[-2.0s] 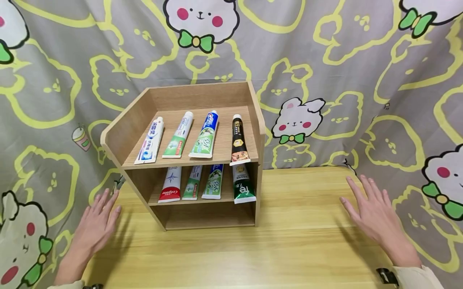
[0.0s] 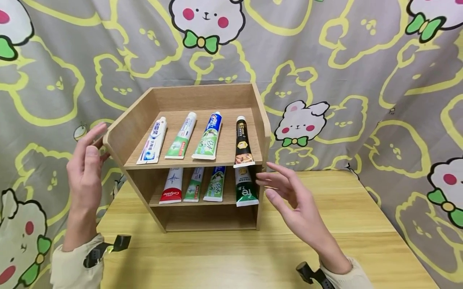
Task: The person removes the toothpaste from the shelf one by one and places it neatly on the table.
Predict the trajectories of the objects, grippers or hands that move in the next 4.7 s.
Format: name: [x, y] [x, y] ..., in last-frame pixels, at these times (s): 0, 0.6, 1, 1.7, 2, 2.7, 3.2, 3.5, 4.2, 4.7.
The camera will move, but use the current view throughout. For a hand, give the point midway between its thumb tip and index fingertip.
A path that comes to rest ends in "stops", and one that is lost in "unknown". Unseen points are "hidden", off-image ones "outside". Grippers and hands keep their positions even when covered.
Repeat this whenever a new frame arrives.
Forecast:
black and gold toothpaste tube: [242, 141] [242, 141] [242, 141] [243, 141] [243, 141] [249, 127] [270, 127] [288, 127] [307, 146] [302, 155]
left hand: [97, 137] [110, 124] stops
right hand: [269, 179] [253, 160] [247, 154] [244, 154] [244, 154] [249, 158] [271, 161] [289, 164] [310, 179] [307, 181]

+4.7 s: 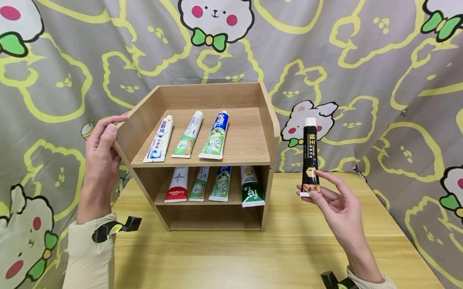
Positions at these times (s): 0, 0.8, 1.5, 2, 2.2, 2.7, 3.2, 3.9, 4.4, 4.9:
black and gold toothpaste tube: [310, 157] [310, 159] [307, 173] [299, 179] [294, 181] [293, 186] [292, 189] [290, 191] [292, 193] [299, 192]
right hand: [316, 183] [310, 183] [305, 188] [300, 194] [299, 196] [295, 200] [294, 203] [294, 206] [296, 207] [299, 202]

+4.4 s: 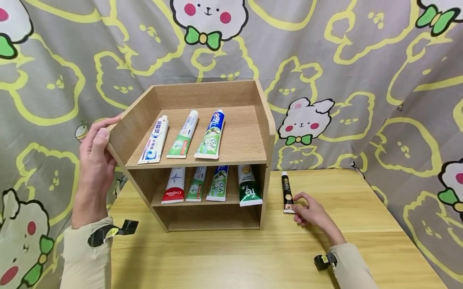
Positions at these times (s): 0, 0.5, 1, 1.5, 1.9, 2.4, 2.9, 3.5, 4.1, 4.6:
blue and green Crest toothpaste tube: [212, 134] [212, 134] [212, 134] [212, 134] [212, 134] [212, 134] [212, 134] [211, 134] [214, 137] [221, 132]
right hand: [294, 205] [297, 200] [292, 193] [290, 190] [273, 192] [231, 174] [216, 150] [203, 137] [206, 145] [217, 137]

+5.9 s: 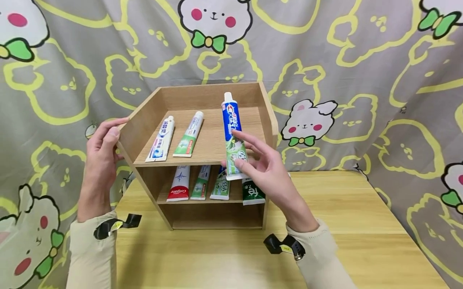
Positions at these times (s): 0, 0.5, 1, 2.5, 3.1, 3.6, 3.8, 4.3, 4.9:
blue and green Crest toothpaste tube: [234, 136] [239, 144] [250, 154] [300, 164] [314, 164] [315, 165] [316, 166] [318, 167] [315, 170]
right hand: [234, 147] [243, 160] [255, 170] [306, 186] [319, 180] stops

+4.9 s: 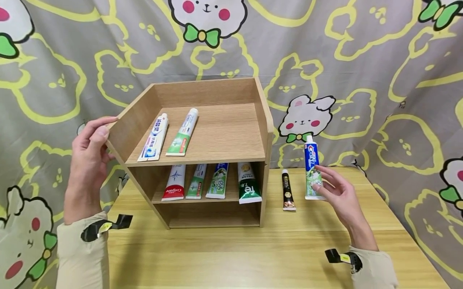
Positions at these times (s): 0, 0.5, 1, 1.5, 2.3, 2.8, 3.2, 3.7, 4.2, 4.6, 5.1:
blue and green Crest toothpaste tube: hidden [303, 168] [304, 177] [303, 182] [302, 187] [299, 187] [300, 188] [301, 189] [297, 190] stops
right hand: [317, 177] [314, 181] [314, 186] [312, 190] [308, 194] [308, 195] [311, 196] [311, 196] [314, 188] [312, 181] [312, 178]

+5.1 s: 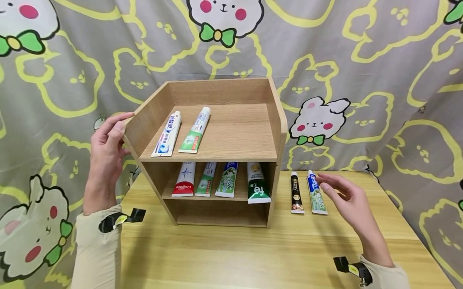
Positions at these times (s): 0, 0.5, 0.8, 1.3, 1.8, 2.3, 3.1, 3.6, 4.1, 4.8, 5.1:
white and light green toothpaste tube: [197, 130] [197, 130] [197, 130] [197, 130] [197, 130] [197, 130] [198, 124] [201, 122] [207, 124] [218, 124] [224, 131]
right hand: [323, 181] [304, 196] [282, 199] [242, 186] [220, 158] [198, 142] [189, 136] [199, 131] [208, 121] [217, 135] [224, 145]

